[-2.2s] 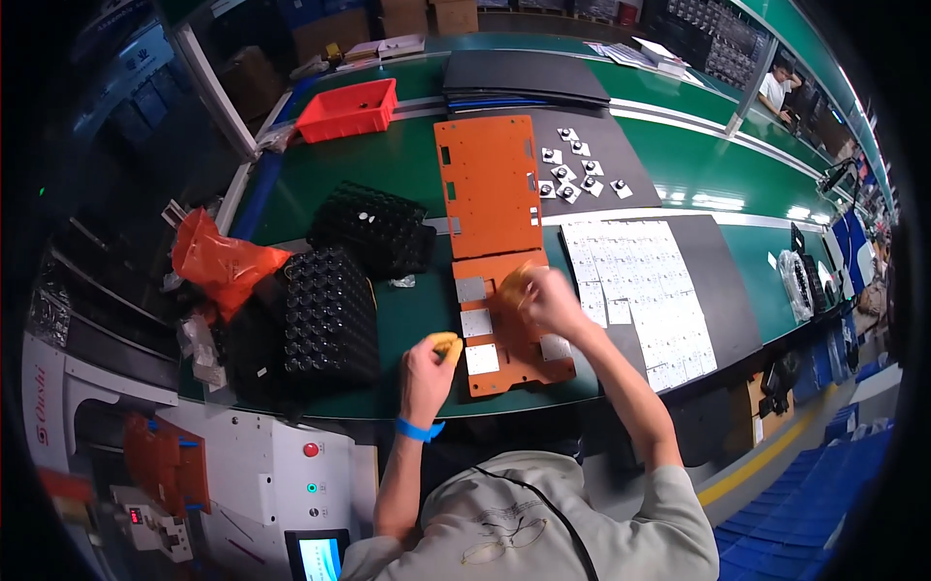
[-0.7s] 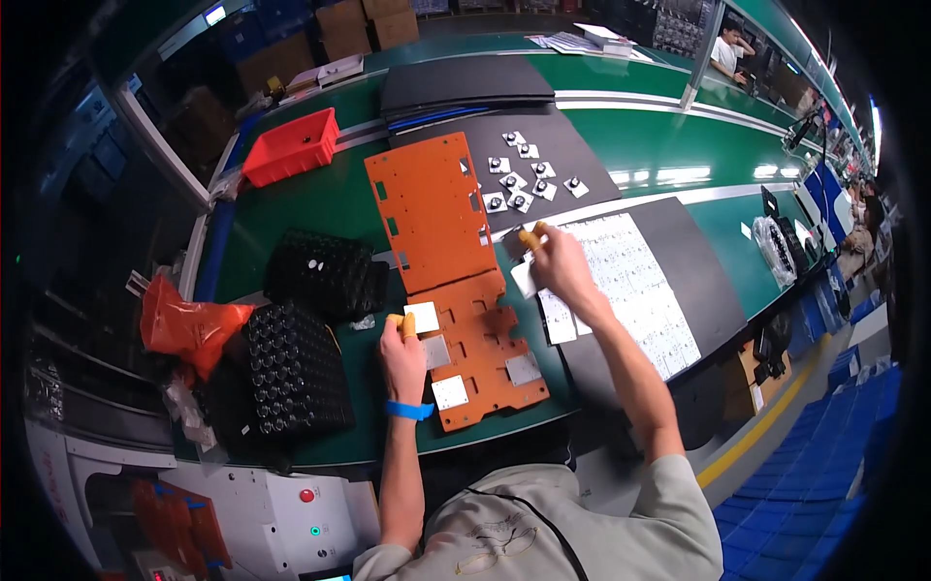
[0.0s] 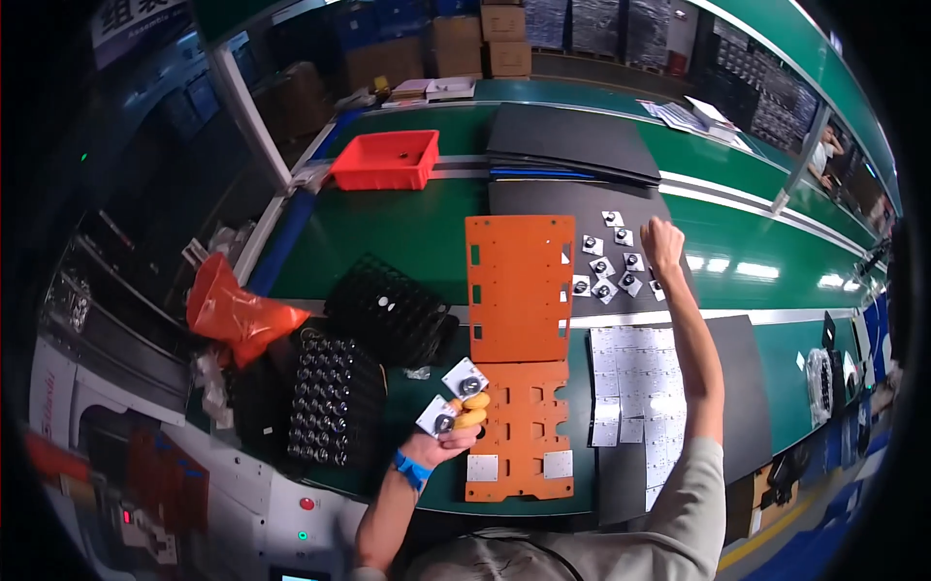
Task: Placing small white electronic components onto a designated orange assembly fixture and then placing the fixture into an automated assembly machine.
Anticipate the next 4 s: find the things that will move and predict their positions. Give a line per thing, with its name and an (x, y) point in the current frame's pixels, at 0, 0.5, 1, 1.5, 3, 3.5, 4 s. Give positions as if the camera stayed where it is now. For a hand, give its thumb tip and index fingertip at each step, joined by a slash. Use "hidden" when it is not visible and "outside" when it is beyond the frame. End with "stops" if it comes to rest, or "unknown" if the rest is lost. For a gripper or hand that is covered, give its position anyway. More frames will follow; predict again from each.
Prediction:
white board with black lens: (465, 381) (498, 482) (684, 261) (674, 266) stops
white board with black lens: (438, 418) hidden hidden hidden (679, 289) stops
white board with black lens: (631, 308) (655, 272) stops
white board with black lens: (482, 468) (482, 468) (482, 468) (471, 461) (517, 430) (605, 230) (579, 224)
white board with black lens: (559, 463) (559, 463) (559, 463) (559, 463) (524, 440) (597, 241) (591, 247)
left hand: (459, 399)/(467, 409) (517, 451)/(533, 487) (461, 450)/(447, 456) (458, 452)/(456, 459) (523, 442)/(525, 449) (507, 443)/(527, 461) (530, 480)/(541, 496)
right hand: (643, 221)/(650, 228) (525, 470)/(526, 453) (683, 261)/(686, 264) (676, 276)/(677, 271) (545, 397)/(560, 388) (608, 234)/(603, 242) (602, 287)/(611, 268)

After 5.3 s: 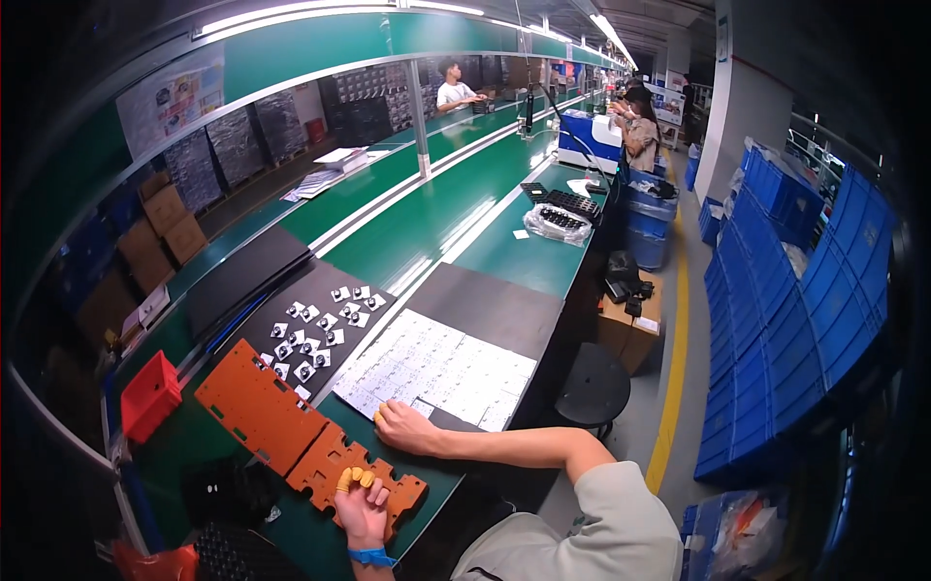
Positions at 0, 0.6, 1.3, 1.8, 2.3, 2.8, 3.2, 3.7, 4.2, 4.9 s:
stack of white square boards: hidden (368, 467) (372, 484) (374, 481) (368, 468) (380, 485) (382, 492) (374, 498) (330, 514) (338, 554)
left hand: (343, 469)/(355, 475) (334, 448)/(359, 439) (354, 460)/(365, 461) (358, 457)/(368, 457) (347, 449)/(363, 437) (352, 463)/(371, 454) (360, 473)/(376, 467) (350, 478)/(361, 470) (312, 507)/(320, 489) (315, 550)/(321, 534)
right hand: (380, 427)/(384, 419) (377, 472)/(361, 461) (408, 447)/(401, 426) (400, 444)/(392, 427) (375, 465)/(361, 444) (379, 424)/(376, 402) (389, 405)/(388, 394) (401, 415)/(399, 409) (336, 510)/(315, 501) (348, 544)/(322, 534)

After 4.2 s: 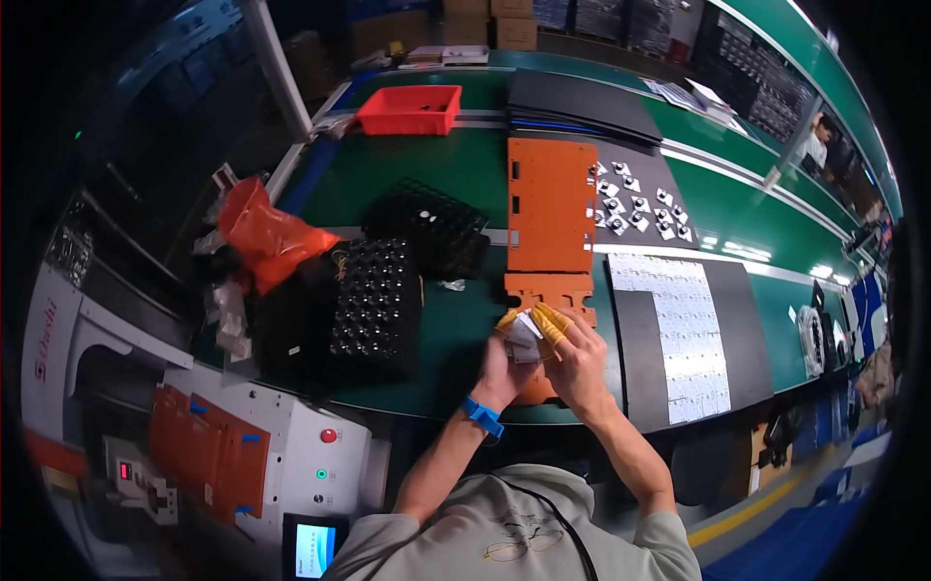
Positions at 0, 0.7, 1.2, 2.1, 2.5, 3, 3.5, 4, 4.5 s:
stack of white square boards: (522, 338) (476, 369) (468, 375) (475, 378) (494, 376) (505, 391) (512, 403) (517, 395) (506, 387)
white square board: hidden hidden hidden (485, 361) (504, 358) (520, 366) (529, 374) (588, 302) (579, 303)
round black lens: hidden hidden hidden (500, 353) (515, 356) (530, 362) (536, 372) hidden hidden
left hand: (507, 316)/(531, 312) (459, 346)/(481, 340) (462, 363)/(473, 347) (458, 349)/(489, 344) (486, 345)/(508, 338) (498, 348)/(520, 355) (511, 352)/(538, 366) (509, 358)/(539, 374) (493, 353)/(528, 360)
right hand: (539, 344)/(536, 320) (498, 373)/(490, 344) (459, 364)/(460, 337) (503, 361)/(507, 343) (529, 365)/(524, 341) (539, 380)/(536, 356) (550, 385)/(548, 356) (601, 299)/(604, 304) (593, 312)/(599, 309)

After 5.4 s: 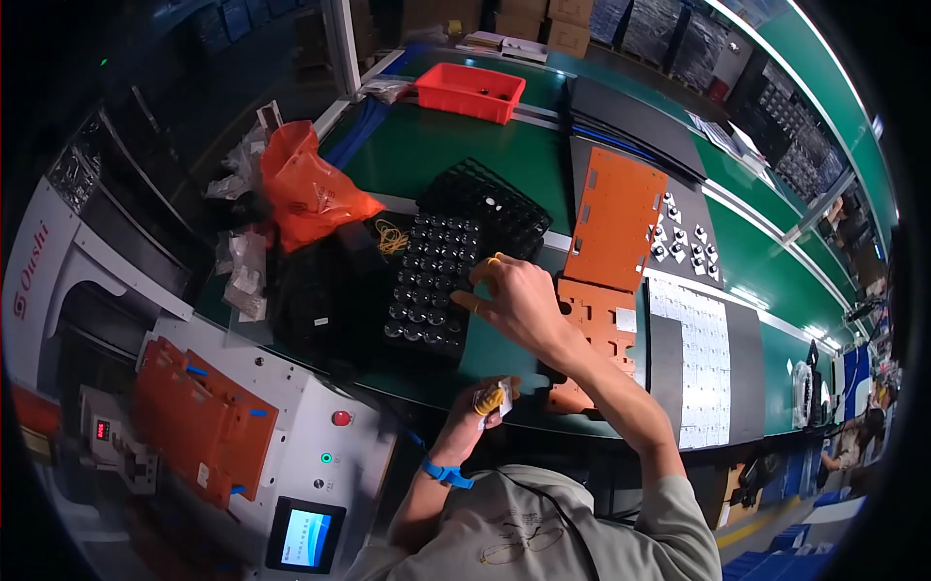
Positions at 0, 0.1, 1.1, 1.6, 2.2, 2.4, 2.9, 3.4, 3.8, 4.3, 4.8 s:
stack of white square boards: (496, 402) (498, 400) (528, 393) (540, 396) (548, 396) (545, 392) (576, 389) (536, 388) (569, 407) (559, 391) (544, 396)
white square board: hidden hidden (564, 371) (581, 375) (590, 380) (583, 371) (624, 357) (618, 353) (613, 360) (598, 375) (638, 343)
round black lens: hidden hidden (564, 376) (577, 378) (582, 382) (577, 372) (591, 369) (604, 365) (613, 362) (595, 380) hidden
left hand: (491, 390)/(510, 379) (494, 392)/(512, 381) (564, 393)/(547, 352) (578, 396)/(559, 355) (590, 404)/(572, 362) (583, 390)/(568, 355) (595, 382)/(596, 351) (563, 377)/(556, 359) (578, 381)/(589, 377) (585, 389)/(577, 357) (546, 370)/(561, 367)
right hand: (464, 298)/(478, 278) (467, 295)/(478, 276) (577, 392)/(577, 363) (588, 395)/(588, 368) (590, 396)/(593, 375) (587, 387)/(587, 369) (624, 354)/(619, 352) (625, 352)/(619, 361) (618, 368)/(627, 349) (596, 399)/(610, 374) (640, 342)/(637, 347)

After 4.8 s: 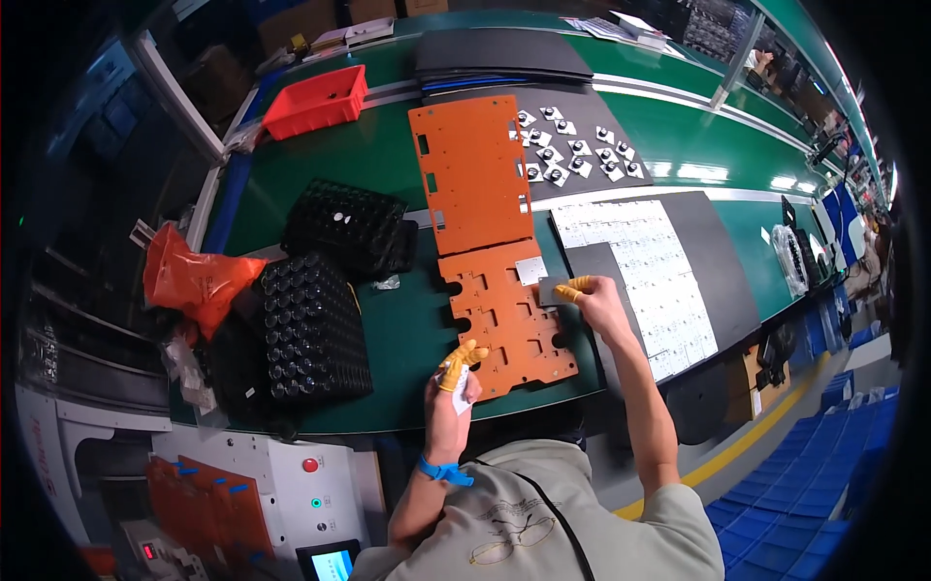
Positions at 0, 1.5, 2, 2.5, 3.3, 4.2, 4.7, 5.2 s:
stack of white square boards: (461, 389) (410, 404) (400, 403) (379, 420) (397, 433) (474, 415) (441, 410) (448, 410)
white square board: hidden hidden hidden (379, 407) (417, 408) (565, 328) (554, 340) (557, 339)
round black lens: hidden hidden hidden (366, 380) (420, 394) hidden hidden hidden
left hand: (451, 364)/(471, 352) (389, 388)/(420, 365) (391, 407)/(403, 382) (397, 422)/(382, 384) (443, 412)/(399, 389) (499, 406)/(490, 375) (471, 396)/(456, 378) (418, 385)/(442, 367)
right hand: (560, 287)/(562, 292) (426, 415)/(414, 375) (337, 323)/(352, 303) (373, 387)/(366, 367) (428, 402)/(424, 383) (568, 330)/(565, 329) (564, 339)/(564, 350) (455, 432)/(430, 385)

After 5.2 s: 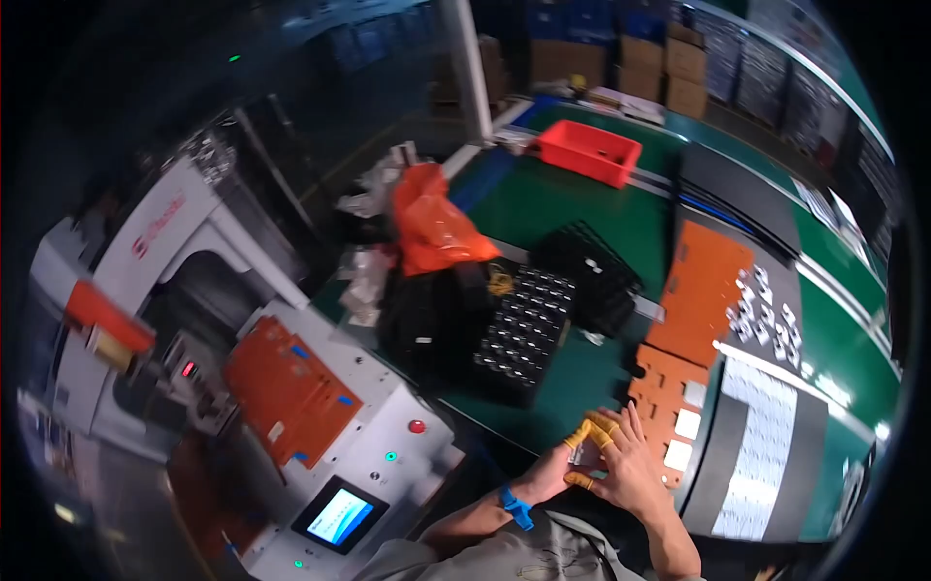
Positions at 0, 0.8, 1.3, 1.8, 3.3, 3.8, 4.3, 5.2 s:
stack of white square boards: (585, 455) (530, 451) (521, 447) (529, 441) (579, 433) (602, 422) hidden hidden
white square board: hidden (532, 449) (522, 444) (534, 437) (604, 429) (634, 415) (628, 369) (636, 372)
left hand: (573, 424)/(596, 422) (516, 447)/(544, 434) (514, 447)/(532, 435) (518, 432)/(540, 416) (600, 433)/(604, 408) (631, 419)/(628, 403) (620, 363)/(611, 366) (631, 367)/(617, 367)
right hand: (582, 473)/(596, 427) (557, 313)/(571, 310) (563, 296)/(580, 294) (570, 318)/(578, 307) (613, 450)/(624, 429) (635, 434)/(638, 417) (661, 418)/(664, 400) (649, 427)/(652, 409)

